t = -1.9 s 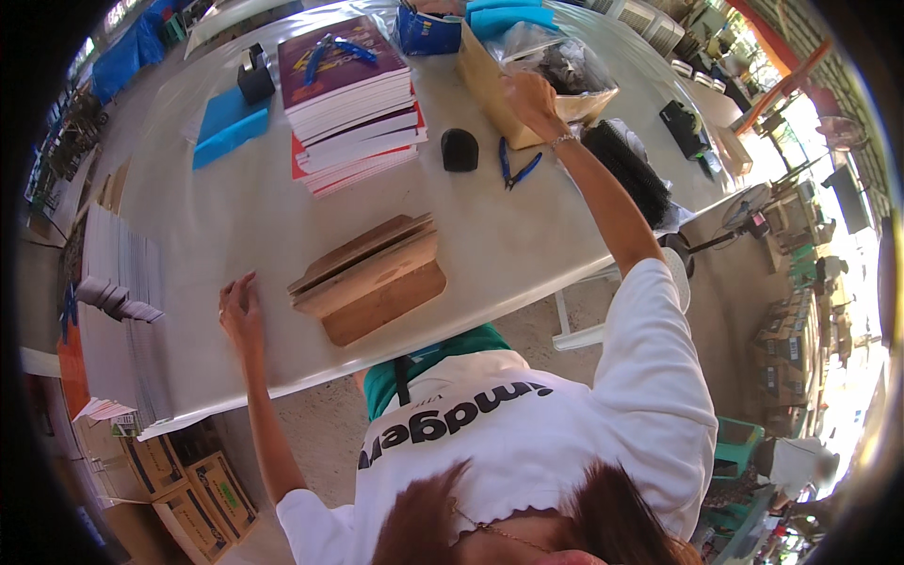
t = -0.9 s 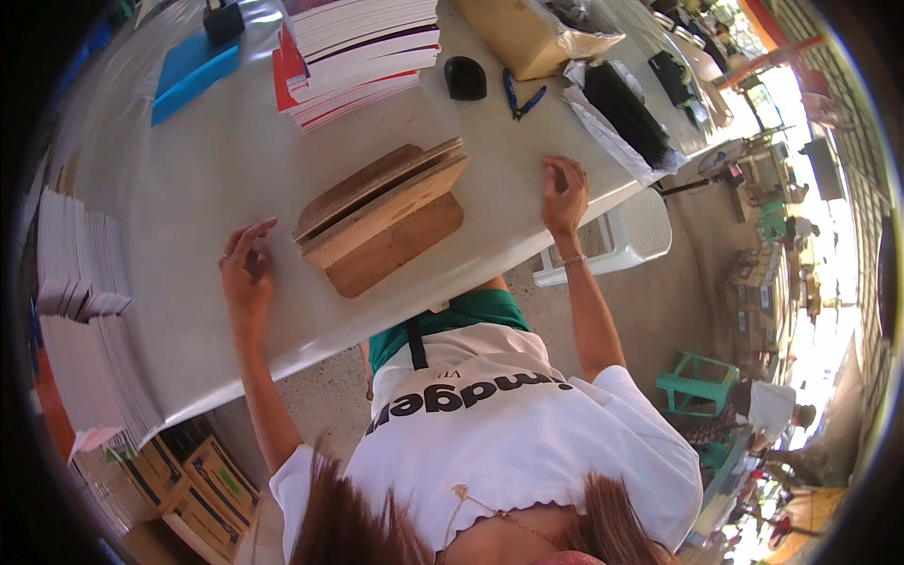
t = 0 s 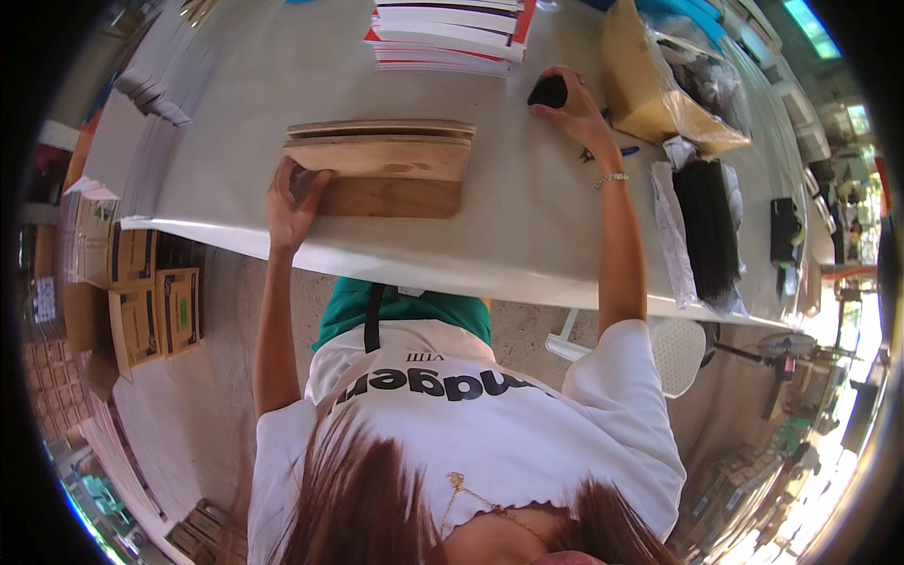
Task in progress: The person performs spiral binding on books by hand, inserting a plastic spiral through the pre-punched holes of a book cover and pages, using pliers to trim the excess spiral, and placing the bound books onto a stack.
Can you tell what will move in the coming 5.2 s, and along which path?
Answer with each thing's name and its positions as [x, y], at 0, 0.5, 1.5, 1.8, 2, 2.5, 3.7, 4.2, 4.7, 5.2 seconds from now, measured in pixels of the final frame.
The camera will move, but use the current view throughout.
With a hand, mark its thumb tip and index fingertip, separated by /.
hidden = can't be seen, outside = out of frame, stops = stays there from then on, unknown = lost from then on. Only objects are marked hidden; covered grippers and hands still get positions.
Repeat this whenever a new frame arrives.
purple Track & Field book: outside outside outside outside outside outside [513, 96] [354, 123] [377, 143] [362, 133]
black curved rubber pad: [548, 92] [567, 97] stops
left hand: [328, 172]/[311, 160] [329, 169]/[312, 158] [319, 168]/[315, 156] [314, 177]/[314, 160] [322, 176]/[320, 152] [329, 177]/[324, 151] [310, 173]/[313, 149] [282, 146]/[276, 112] [340, 167]/[326, 111] [317, 146]/[304, 85]
right hand: [535, 110]/[545, 72] [562, 65]/[578, 46] outside outside outside outside [623, 100]/[629, 81] [440, 128]/[421, 101] [459, 178]/[477, 129] [730, 203]/[743, 202]

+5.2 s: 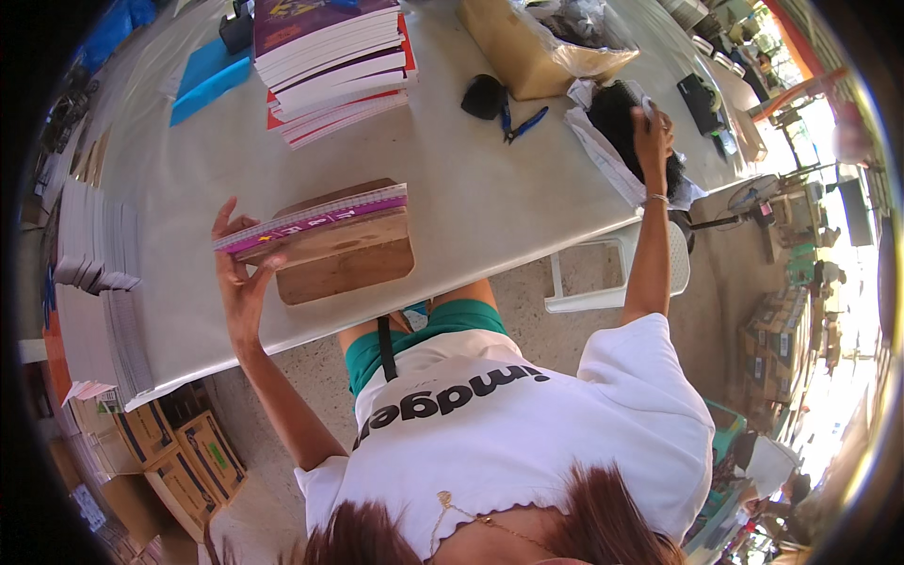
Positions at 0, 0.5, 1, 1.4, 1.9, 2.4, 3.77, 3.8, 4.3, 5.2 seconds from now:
black spiral coil: hidden hidden hidden hidden hidden [608, 142] [645, 130] [644, 133] [642, 130] [578, 164]
bundle of black coils in plastic wrap: [627, 138] [613, 151] [570, 162] stops
left hand: [280, 251]/[236, 201] [229, 252]/[236, 206] [217, 247]/[226, 211] [222, 221]/[229, 199] [226, 263]/[200, 249] [318, 251]/[313, 240] [383, 252]/[386, 244] [384, 251]/[387, 243] [368, 252]/[373, 245] [377, 249]/[370, 225]
right hand: [641, 110]/[652, 103] [641, 127]/[643, 131] [601, 137]/[606, 128] [597, 129]/[599, 121] [611, 119]/[610, 109] [603, 122]/[602, 115] [642, 99]/[627, 101] [636, 103]/[625, 105] [634, 101]/[623, 97] [564, 152]/[543, 139]

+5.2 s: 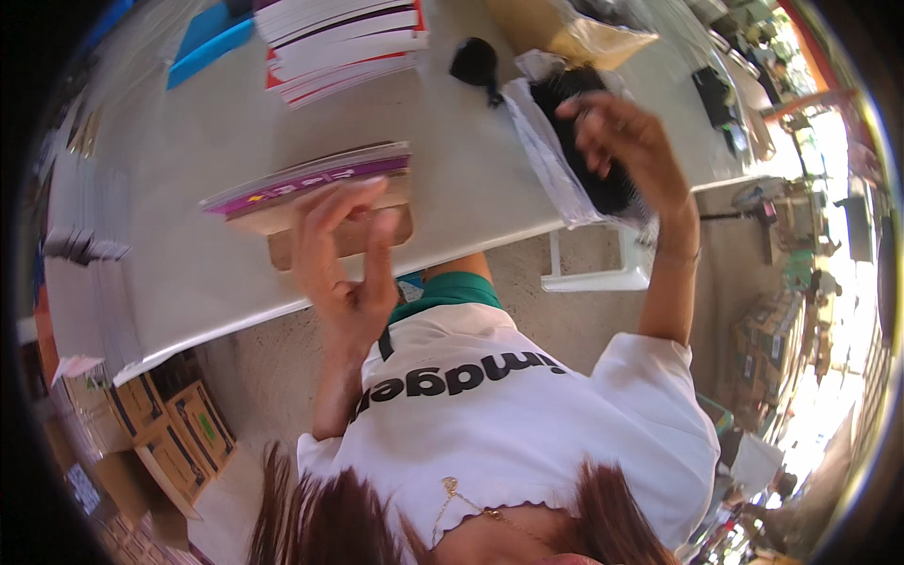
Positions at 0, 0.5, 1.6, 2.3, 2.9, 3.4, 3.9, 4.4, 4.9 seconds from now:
black curved rubber pad: [473, 61] [473, 61] [473, 61] [473, 61] [473, 61] [473, 61] [473, 61] [482, 60] [431, 122]
black spiral coil: [600, 141] [429, 222] [476, 125] [475, 132] [487, 148] [487, 140] [477, 153] [454, 168] [466, 162]
left hand: [381, 209]/[376, 182] [394, 237]/[398, 214] [420, 159]/[375, 139] [421, 154]/[390, 140] [423, 175]/[396, 158] [407, 159]/[391, 139] [403, 165]/[403, 142] [397, 182]/[393, 166] [403, 176]/[392, 159]
right hand: [586, 127]/[565, 111] [443, 230]/[426, 207] [458, 137]/[448, 114] [455, 140]/[445, 127] [459, 165]/[444, 149] [439, 147]/[446, 134] [424, 165]/[428, 147] [477, 85]/[466, 45] [427, 153]/[412, 106]

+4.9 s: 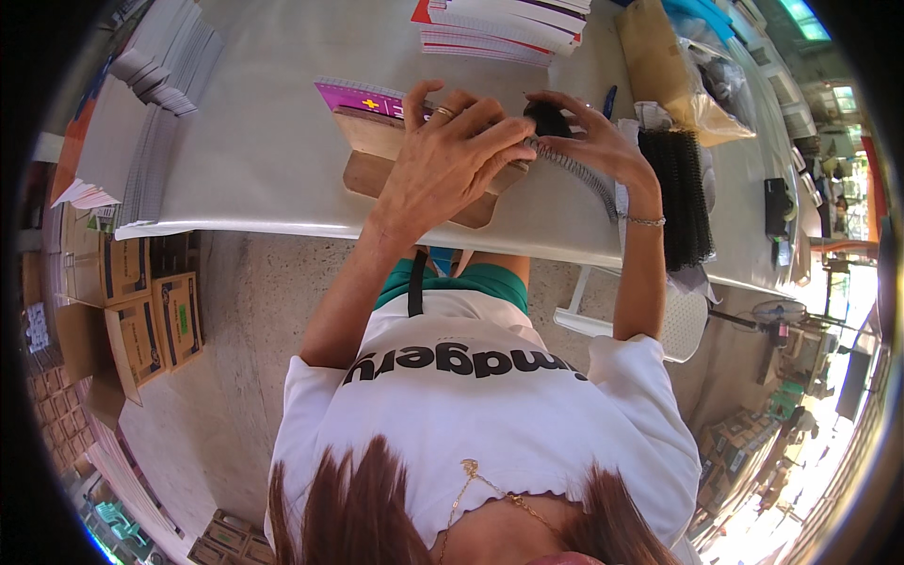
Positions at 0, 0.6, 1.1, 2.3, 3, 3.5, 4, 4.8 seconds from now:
black curved rubber pad: [548, 120] [558, 127] [550, 129] [533, 106] [509, 116] [489, 102] [494, 110] [486, 85]
black spiral coil: [572, 167] [574, 164] [573, 165] [555, 146] [549, 159] [544, 154] [537, 152] [516, 126]
left hand: [520, 153]/[517, 134] [528, 159]/[520, 124] [519, 162]/[511, 119] [496, 141]/[457, 102] [456, 128]/[415, 93] [436, 123]/[393, 86] [429, 115]/[387, 78] [415, 106]/[349, 50]
right hand: [538, 145]/[535, 99] [619, 140]/[535, 97] [614, 140]/[531, 104] [512, 123]/[521, 102] [525, 118]/[497, 98] [484, 112]/[485, 93] [493, 86]/[472, 92] [506, 57]/[466, 62]

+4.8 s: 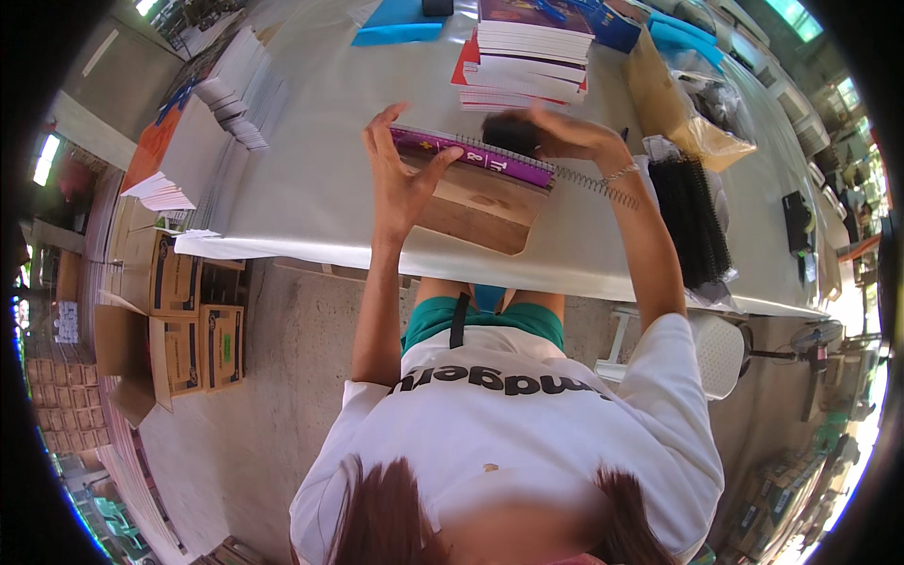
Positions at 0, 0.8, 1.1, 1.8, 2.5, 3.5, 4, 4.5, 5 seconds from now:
purple Track & Field book: [470, 155] [461, 155] [461, 155] [462, 156] [462, 158] [507, 172] [521, 174] [513, 177] [511, 178]
black curved rubber pad: [510, 133] [494, 120] [501, 125] [492, 116] [473, 118] [516, 147] stops
blue-handled pliers: [619, 146] [619, 146] [619, 146] [619, 146] [619, 146] [618, 151] [644, 138] [625, 233] [499, 210]
black spiral coil: [537, 164] [518, 160] [512, 159] [496, 156] [482, 153] [523, 161] [537, 162] [527, 168] [525, 165]
wooden slotted book stand: [475, 202] [475, 202] [475, 202] [475, 202] [475, 202] [513, 205] stops
left hand: [457, 151]/[405, 105] [429, 139]/[402, 107] [423, 139]/[405, 108] [411, 138]/[399, 108] [406, 138]/[391, 105] [444, 179]/[427, 152] [461, 177]/[452, 166] stops
right hand: [523, 108]/[494, 117] [465, 118]/[484, 130] [471, 118]/[488, 119] [463, 123]/[493, 115] [435, 126]/[453, 122] [621, 168]/[622, 150] [655, 131]/[656, 128] [647, 224]/[628, 195] [479, 242]/[507, 196]

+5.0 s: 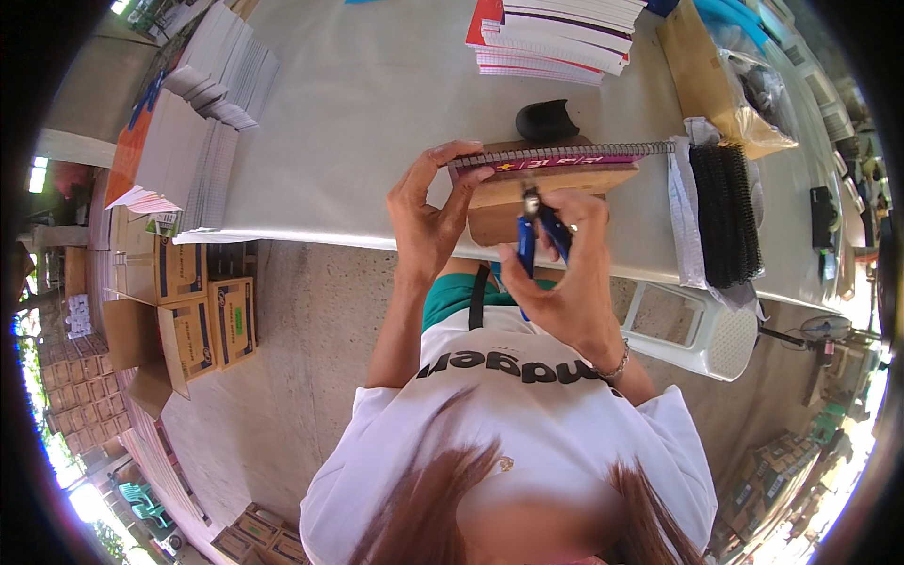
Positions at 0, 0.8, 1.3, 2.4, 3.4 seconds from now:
purple Track & Field book: [544, 162] [550, 160] [550, 160] [538, 145] [322, 143]
blue-handled pliers: [537, 226] [480, 217] [479, 220] [638, 190] [641, 192]
black spiral coil: [562, 151] [562, 151] [562, 150] [537, 119] [284, 145]
left hand: [482, 167]/[471, 155] [465, 179]/[472, 154] [470, 181]/[475, 156] [435, 155]/[432, 132] [287, 184]/[264, 186]
right hand: [508, 250]/[543, 198] [475, 234]/[491, 199] [472, 240]/[491, 202] [639, 168]/[653, 162] outside

